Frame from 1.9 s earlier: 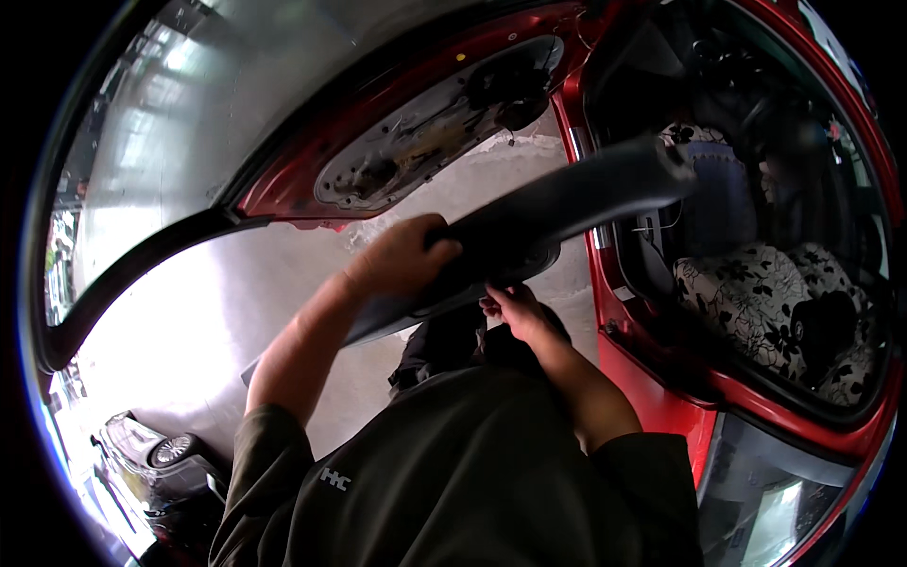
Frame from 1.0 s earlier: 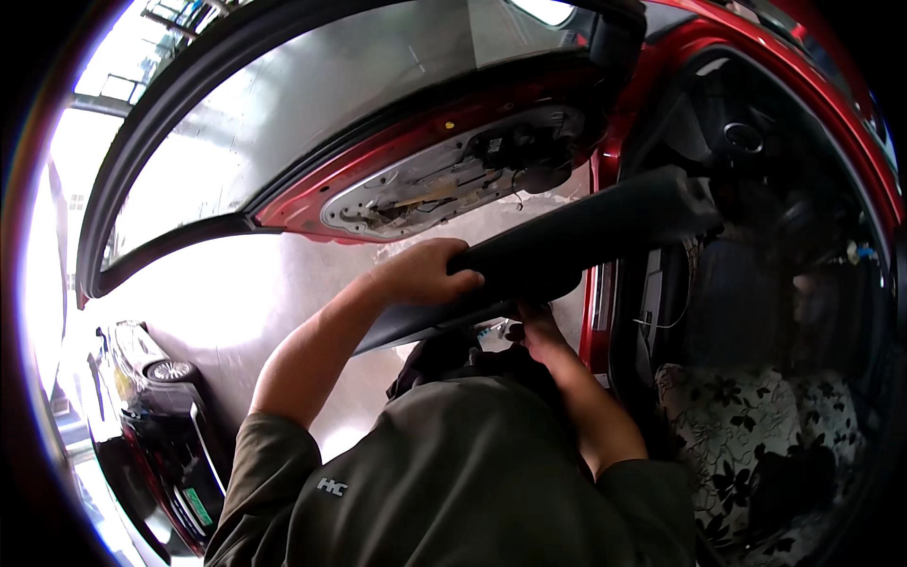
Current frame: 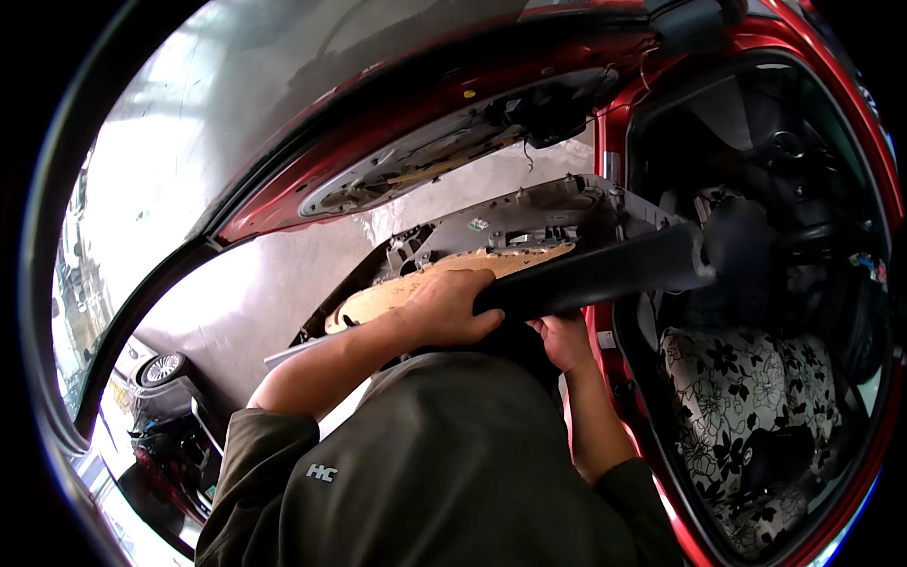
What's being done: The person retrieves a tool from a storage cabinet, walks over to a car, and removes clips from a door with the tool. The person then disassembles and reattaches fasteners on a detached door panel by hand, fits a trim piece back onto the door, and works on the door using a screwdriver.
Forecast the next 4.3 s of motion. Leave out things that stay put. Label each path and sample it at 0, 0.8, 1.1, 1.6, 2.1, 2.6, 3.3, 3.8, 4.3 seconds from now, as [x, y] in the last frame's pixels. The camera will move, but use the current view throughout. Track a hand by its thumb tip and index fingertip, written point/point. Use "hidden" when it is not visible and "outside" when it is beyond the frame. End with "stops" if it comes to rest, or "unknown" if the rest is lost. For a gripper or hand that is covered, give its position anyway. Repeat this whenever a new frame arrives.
black door trim panel: [524, 272] [551, 200] [538, 189] [576, 227] [580, 241] [559, 186] [597, 234] [561, 240] [564, 246]
left hand: [497, 316]/[486, 293] [519, 211]/[502, 203] [534, 171]/[514, 171] [518, 255]/[504, 234] [549, 276]/[538, 253] [518, 177]/[510, 170] [556, 231]/[545, 229] [504, 164]/[497, 124] [520, 151]/[517, 114]
right hand: [538, 307]/[534, 290] [582, 261]/[568, 255] [570, 222]/[552, 212] [583, 224]/[572, 211] [586, 245]/[577, 233] [548, 236]/[541, 220] [548, 228]/[549, 216] [552, 246]/[557, 233] [549, 248]/[552, 235]

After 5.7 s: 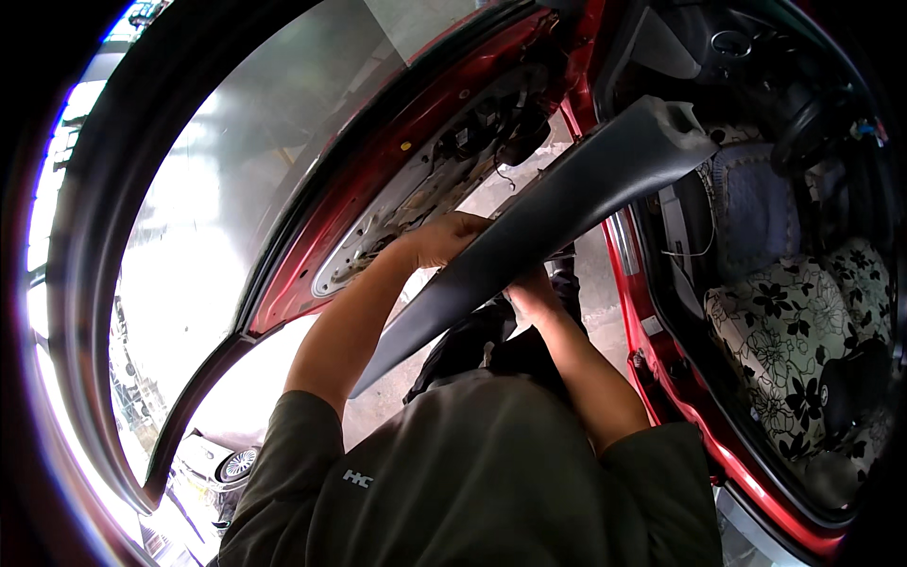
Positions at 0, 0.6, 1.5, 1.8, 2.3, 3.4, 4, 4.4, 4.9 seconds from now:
black door trim panel: [524, 231] [538, 210] [510, 183] [503, 177] [511, 171] [514, 193] [536, 202] [536, 216] [535, 208]
black and silver door handle trim piece: hidden hidden [532, 211] [533, 199] [532, 201] [547, 225] [554, 235] [558, 246] [557, 238]
left hand: [492, 244]/[505, 237] [493, 263]/[473, 218] [477, 207]/[454, 209] [476, 199]/[455, 202] [474, 190]/[446, 196] [491, 209]/[461, 210] [498, 225]/[471, 225] [508, 238]/[488, 239] [506, 229]/[489, 233]
right hand: [494, 266]/[491, 253] [490, 238]/[491, 225] [546, 186]/[539, 180] [534, 173]/[529, 166] [551, 184]/[546, 178] [566, 221]/[558, 222] [564, 236]/[560, 216] [557, 235]/[552, 215] [565, 224]/[555, 210]

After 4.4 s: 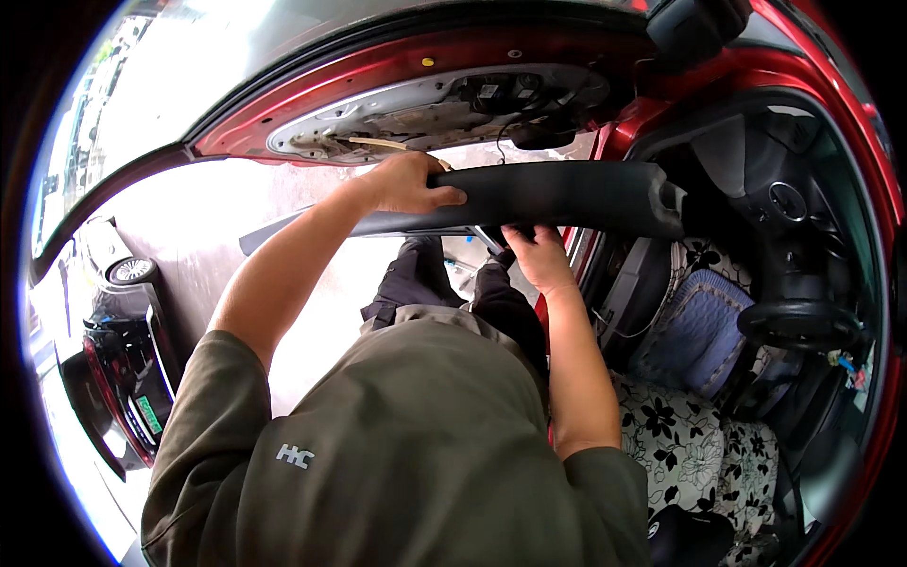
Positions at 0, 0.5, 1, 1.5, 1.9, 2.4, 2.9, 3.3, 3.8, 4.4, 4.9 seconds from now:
black door trim panel: [496, 197] [502, 191] [502, 183] [471, 148] [487, 174] [462, 174] [455, 163] [440, 140] [445, 145] [472, 175] [444, 188]
black and silver door handle trim piece: [499, 237] [503, 230] [499, 215] [496, 219] [487, 229] [497, 232] [497, 215] [468, 202] [452, 211] [470, 227] [467, 224]
teal-handled screwdriver: hidden hidden hidden hidden hidden [458, 264] [458, 264] [458, 264] [451, 267] [504, 291] [521, 148]
left hand: [457, 199]/[441, 189] [462, 191]/[447, 185] [470, 173]/[443, 166] [453, 134]/[425, 133] [449, 171]/[430, 155] [441, 162]/[437, 144] [426, 134]/[407, 141] [388, 111]/[391, 118] [411, 142]/[403, 146] [409, 175]/[409, 169] [428, 189]/[418, 181]
right hand: [504, 226]/[513, 208] [518, 223]/[519, 206] [522, 216]/[520, 201] [514, 240]/[511, 210] [511, 254]/[515, 238] [489, 362]/[492, 356] [478, 310]/[477, 305] [441, 279]/[442, 276] [436, 261]/[443, 258] [488, 289]/[498, 289] [506, 175]/[534, 159]

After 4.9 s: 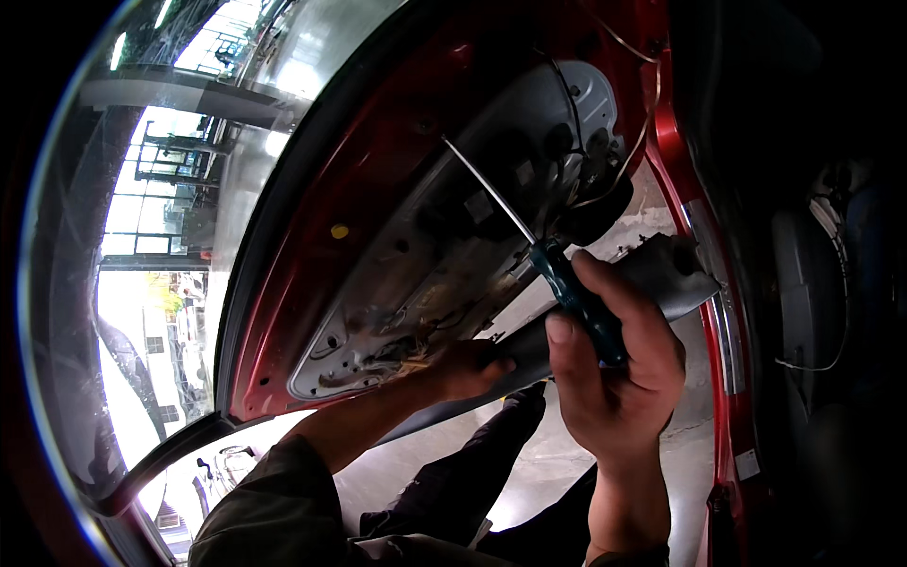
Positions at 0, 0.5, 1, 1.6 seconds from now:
black door trim panel: [531, 352] [551, 347] [558, 350] [555, 353]
black and silver door handle trim piece: [582, 378] [574, 380] [578, 392] [570, 406]
teal-handled screwdriver: [550, 258] [548, 231] [575, 216] [572, 222]
left hand: [511, 366]/[500, 359] [520, 369]/[500, 365] [523, 377]/[505, 367] [523, 386]/[507, 373]
right hand: [553, 322]/[579, 261] [556, 278]/[573, 231] [633, 227]/[580, 221] [597, 243]/[563, 258]

